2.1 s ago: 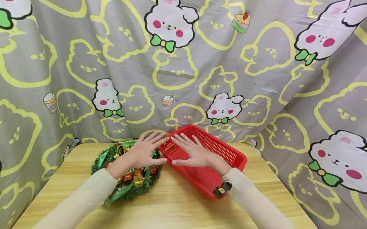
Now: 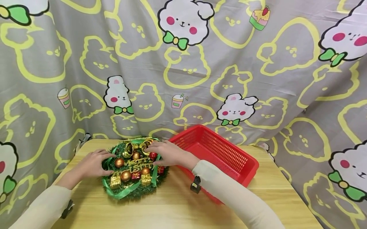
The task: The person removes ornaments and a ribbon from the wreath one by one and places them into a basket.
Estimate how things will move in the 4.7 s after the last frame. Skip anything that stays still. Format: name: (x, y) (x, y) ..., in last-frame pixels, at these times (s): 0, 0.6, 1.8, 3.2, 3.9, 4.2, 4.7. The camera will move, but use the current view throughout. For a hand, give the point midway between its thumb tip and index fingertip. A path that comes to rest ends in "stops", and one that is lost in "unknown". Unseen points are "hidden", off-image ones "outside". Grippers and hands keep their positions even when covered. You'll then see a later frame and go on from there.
copper-gold ball ornament: (146, 172) (146, 172) (146, 171) (151, 163) (159, 154) (165, 148) (178, 140)
right hand: (148, 159) (145, 167) (144, 174) (150, 165) (159, 156) (165, 150) (177, 141)

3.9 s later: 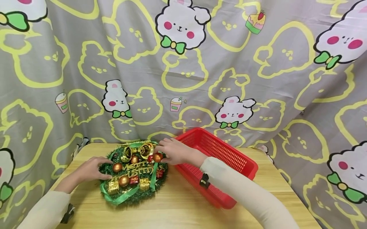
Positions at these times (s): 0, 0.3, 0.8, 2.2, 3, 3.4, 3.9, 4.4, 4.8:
copper-gold ball ornament: (158, 157) (163, 151) (176, 143) (193, 141) (194, 150) (195, 151) stops
right hand: (158, 159) (163, 153) (176, 144) (194, 143) (195, 152) (195, 153) (196, 153) stops

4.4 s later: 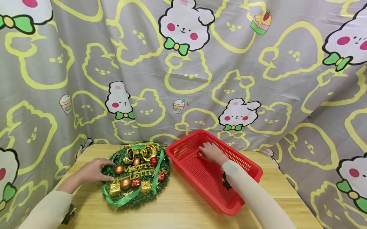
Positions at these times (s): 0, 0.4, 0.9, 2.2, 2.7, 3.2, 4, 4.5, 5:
right hand: (201, 155) (201, 156) (201, 155) (200, 147) (193, 137) (176, 136) (147, 153) (135, 165) (128, 175)

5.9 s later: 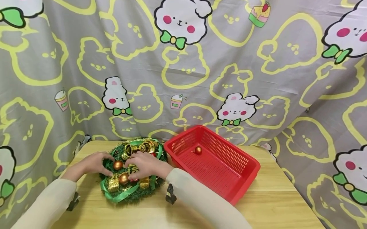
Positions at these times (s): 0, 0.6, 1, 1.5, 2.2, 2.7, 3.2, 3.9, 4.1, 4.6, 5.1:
copper-gold ball ornament: (123, 179) (123, 179) (123, 179) (123, 179) (124, 179) (124, 177) (124, 175) (127, 171) (129, 169) (136, 161) (145, 156)
right hand: (124, 175) (123, 178) (122, 180) (123, 181) (122, 182) (122, 180) (122, 178) (125, 173) (127, 172) (134, 164) (143, 158)

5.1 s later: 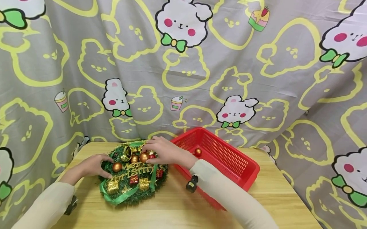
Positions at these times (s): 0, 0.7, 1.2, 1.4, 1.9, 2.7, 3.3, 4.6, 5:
copper-gold ball ornament: (144, 157) (160, 148) (175, 141) (181, 140) (190, 140) (189, 146) (190, 149) (190, 154) (190, 156)
right hand: (143, 159) (161, 149) (174, 143) (181, 142) (190, 141) (189, 148) (190, 151) (189, 156) (190, 157)

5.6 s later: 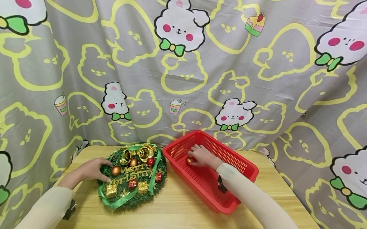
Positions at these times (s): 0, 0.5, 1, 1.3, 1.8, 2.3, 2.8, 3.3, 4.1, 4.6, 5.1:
right hand: (189, 162) (188, 162) (188, 160) (186, 155) (179, 143) (163, 142) (148, 153) (145, 159) (147, 163) stops

